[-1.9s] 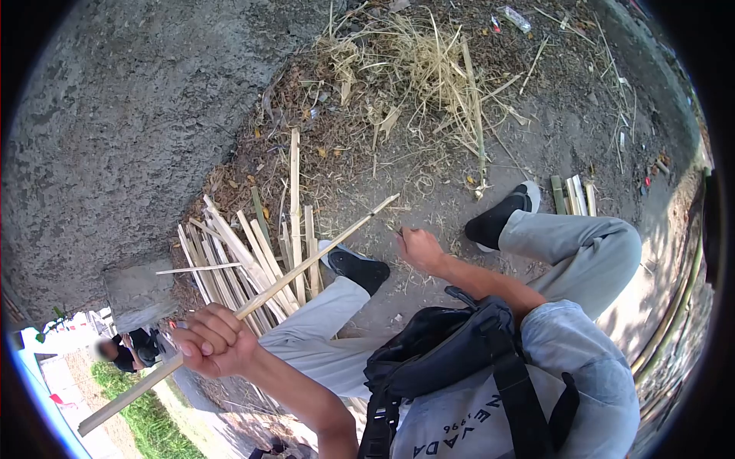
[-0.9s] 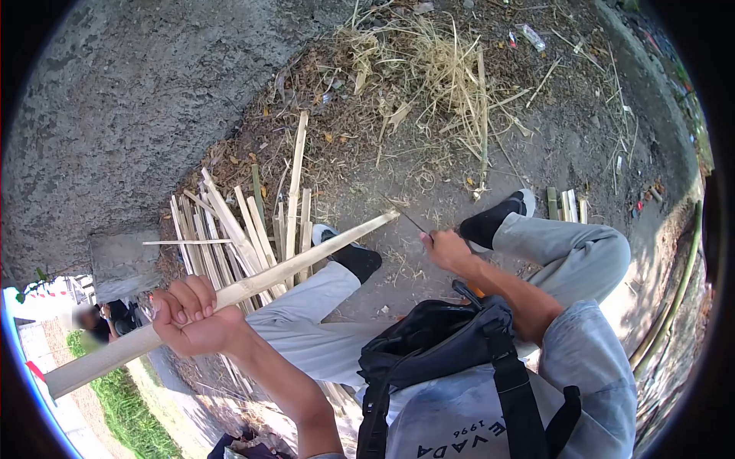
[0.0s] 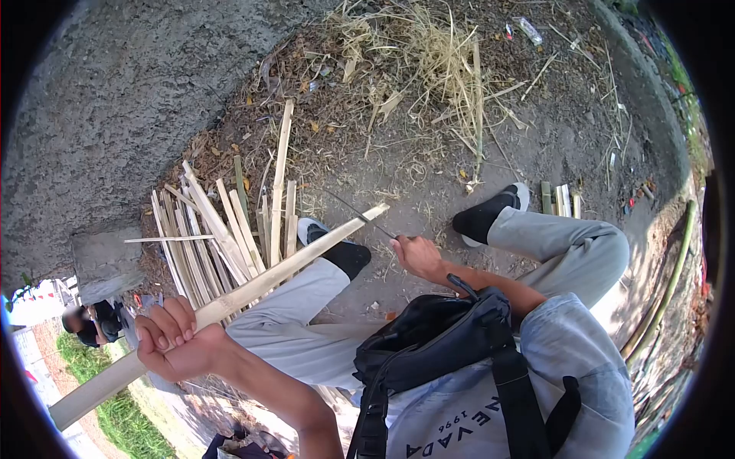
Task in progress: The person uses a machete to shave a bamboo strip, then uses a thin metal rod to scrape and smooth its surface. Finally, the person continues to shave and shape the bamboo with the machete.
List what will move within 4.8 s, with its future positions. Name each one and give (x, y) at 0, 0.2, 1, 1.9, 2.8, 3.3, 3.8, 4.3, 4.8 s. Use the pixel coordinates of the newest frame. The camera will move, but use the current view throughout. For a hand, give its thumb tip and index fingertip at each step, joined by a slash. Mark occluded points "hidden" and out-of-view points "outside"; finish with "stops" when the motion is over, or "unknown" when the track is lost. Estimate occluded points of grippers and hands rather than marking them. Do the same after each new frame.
long bamboo strip: (250, 291) (253, 291) (257, 311) (264, 327) (269, 321) (286, 323) (263, 322) (261, 323) (252, 319)
machete with dark blade: (370, 221) (335, 238) (380, 224) (370, 232) (370, 237) (349, 243) (395, 223) (340, 242) (365, 236)
left hand: (138, 325)/(163, 347) (138, 330)/(163, 348) (151, 346)/(182, 364) (169, 365)/(197, 375) (167, 358)/(193, 370) (202, 381)/(215, 383) (166, 363)/(189, 374) (166, 366)/(190, 376) (160, 358)/(188, 374)
right hand: (393, 244)/(402, 245) (374, 255)/(380, 253) (393, 245)/(402, 246) (387, 248)/(398, 251) (385, 254)/(398, 259) (374, 261)/(385, 266) (401, 245)/(411, 249) (379, 263)/(388, 264) (386, 259)/(396, 260)

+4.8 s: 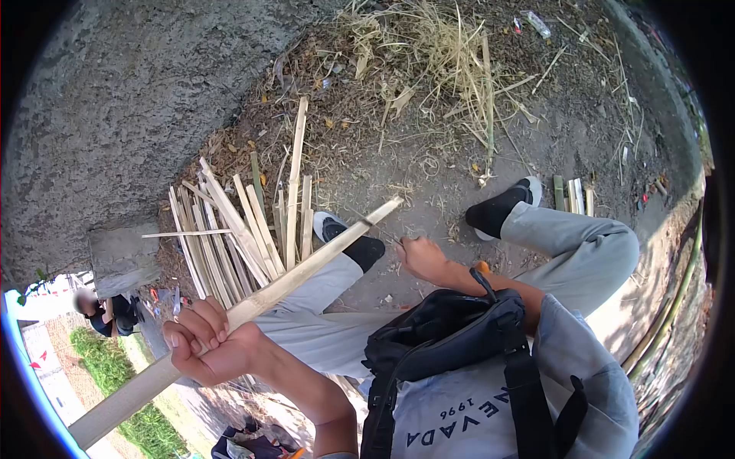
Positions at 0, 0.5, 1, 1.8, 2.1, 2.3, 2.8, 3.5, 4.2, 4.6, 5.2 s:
long bamboo strip: (262, 301) (262, 307) (261, 307) (255, 298) (248, 303) (245, 307) (231, 316) (227, 317) (242, 312) (238, 306) (236, 298)
machete with dark blade: (377, 228) (396, 218) (385, 231) (407, 224) (410, 222) (384, 230) (408, 215) (367, 228) (415, 215) stops
left hand: (171, 334)/(197, 351) (171, 344)/(198, 358) (172, 341)/(194, 353) (164, 324)/(187, 343) (168, 327)/(192, 347) (167, 330)/(192, 347) (168, 329)/(189, 344) (166, 324)/(190, 340) (173, 318)/(195, 335) (168, 315)/(191, 332) (160, 304)/(183, 323)
right hand: (398, 251)/(407, 252) (410, 238)/(418, 243) (406, 247)/(413, 249) (422, 240)/(428, 242) (421, 237)/(428, 241) (409, 247)/(416, 247) (419, 242)/(429, 244) (397, 256)/(409, 260) (429, 235)/(441, 243) (424, 251)/(434, 248) (432, 235)/(444, 240)

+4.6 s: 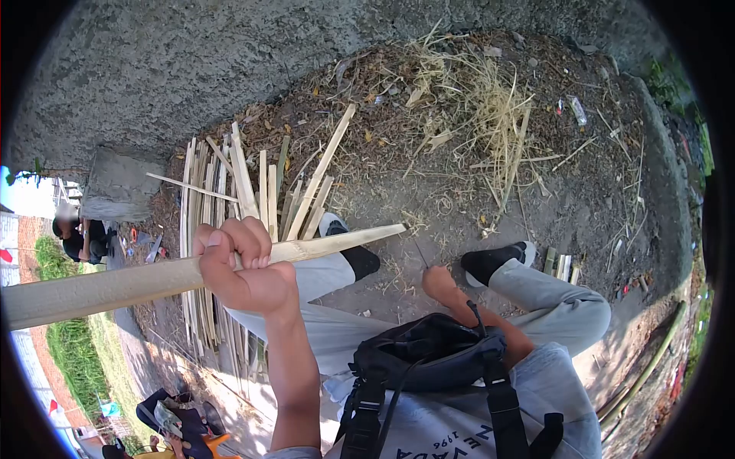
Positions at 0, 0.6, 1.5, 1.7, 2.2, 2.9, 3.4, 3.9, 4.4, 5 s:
long bamboo strip: (289, 251) (287, 245) (287, 243) (283, 244) (286, 239) (287, 248) (293, 252) (135, 269) (189, 243) (251, 223)
machete with dark blade: (418, 248) (423, 246) (425, 247) (421, 243) (422, 243) (430, 247) (428, 245) (433, 237) (523, 179) (420, 245)
left hand: (213, 235)/(226, 262) (206, 222)/(219, 251) (208, 225)/(221, 252) (203, 227)/(219, 254) (204, 218)/(220, 249) (206, 222)/(219, 244) (224, 227)/(233, 256) (41, 288)/(70, 316) (89, 232)/(117, 270) (102, 424)/(123, 431)
right hand: (418, 277)/(427, 278) (432, 264)/(440, 273) (434, 266)/(440, 280) (434, 260)/(438, 275) (433, 260)/(439, 274) (441, 261)/(445, 275) (441, 266)/(446, 276) (446, 244)/(446, 264) (508, 219)/(507, 219) (435, 261)/(441, 267)

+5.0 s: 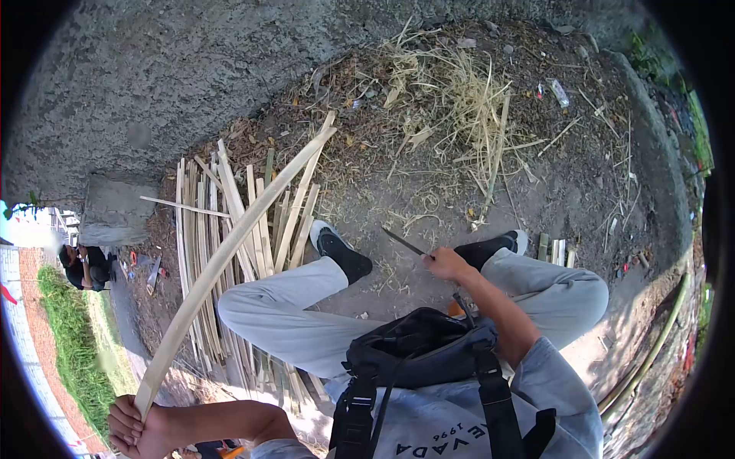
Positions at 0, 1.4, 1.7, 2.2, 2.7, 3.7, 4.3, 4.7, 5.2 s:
long bamboo strip: (235, 239) (252, 286) (246, 304) (259, 270) (288, 219) (306, 242) (301, 251) (301, 262) (293, 266)
machete with dark blade: (408, 244) (491, 199) (470, 182) (479, 185) (463, 190) (358, 227) (364, 217) (366, 214) (382, 223)
left hand: (111, 435)/(132, 440) (128, 452)/(146, 455) (110, 419)/(132, 426) (136, 298)/(156, 304) (162, 230)/(212, 181) (159, 295)/(236, 264) (167, 314)/(241, 278) (171, 330)/(240, 291) (172, 335)/(236, 295)
right hand: (424, 258)/(431, 264) (486, 216)/(494, 223) (475, 212)/(478, 218) (478, 208)/(479, 218) (468, 217)/(470, 223) (386, 255)/(391, 265) (383, 249)/(391, 262) (384, 248)/(392, 262) (397, 248)/(403, 254)

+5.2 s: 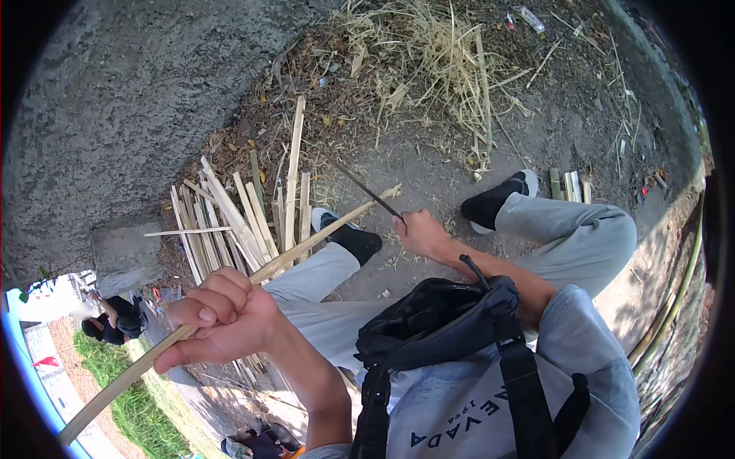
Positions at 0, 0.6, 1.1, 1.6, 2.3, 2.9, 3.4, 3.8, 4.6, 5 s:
long bamboo strip: (262, 274) (253, 273) (254, 282) (249, 292) (260, 297) (265, 299) (253, 301) (179, 262) (167, 184) (168, 157)
machete with dark blade: (373, 196) (375, 197) (397, 198) (386, 204) (376, 218) (368, 205) (383, 196) (382, 185) (393, 177) (434, 144)
left hand: (162, 371)/(207, 320) (158, 366)/(199, 321) (160, 369)/(196, 328) (165, 374)/(203, 340) (204, 369)/(224, 361) (221, 368)/(228, 367) (217, 370)/(225, 365) (127, 307)/(175, 271) (112, 195)/(166, 159) (210, 163)/(151, 123)
right hand: (395, 219)/(404, 224) (396, 226)/(405, 232) (409, 225)/(417, 228) (410, 225)/(417, 228) (393, 231)/(404, 234) (395, 225)/(407, 234) (404, 214)/(419, 228) (402, 212)/(416, 222) (412, 206)/(427, 217) (448, 189)/(461, 201)

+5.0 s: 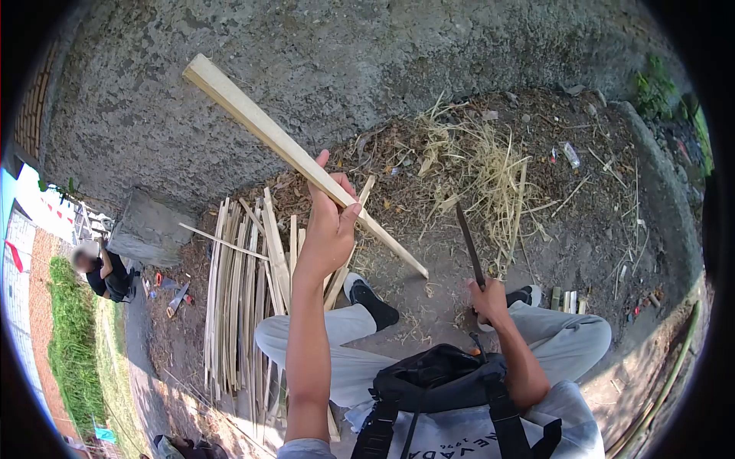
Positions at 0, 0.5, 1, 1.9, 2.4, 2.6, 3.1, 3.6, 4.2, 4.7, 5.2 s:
long bamboo strip: (327, 184) (319, 224) (334, 196) (348, 185) (353, 182) (352, 180) (341, 201) (336, 209) (321, 227) (318, 258) (316, 258)
machete with dark blade: (471, 247) (498, 255) (488, 254) (481, 252) (479, 255) (480, 255) (479, 256) (478, 258) (479, 260) (474, 265) (470, 271)
left hand: (353, 203)/(326, 156) (336, 214)/(309, 204) (346, 208)/(340, 196) (364, 199)/(357, 194) (379, 206)/(371, 201) (379, 206)/(370, 201) (359, 214)/(361, 209) (350, 222)/(355, 213) (335, 223)/(333, 209) (327, 245)/(327, 243) (352, 258)/(325, 246)
right hand: (472, 282)/(478, 293) (492, 290)/(496, 305) (483, 288)/(489, 303) (478, 284)/(484, 295) (477, 285)/(484, 296) (477, 285)/(483, 297) (477, 286)/(484, 298) (476, 287)/(482, 297) (477, 288)/(485, 296) (474, 292)/(483, 299) (473, 296)/(482, 301)

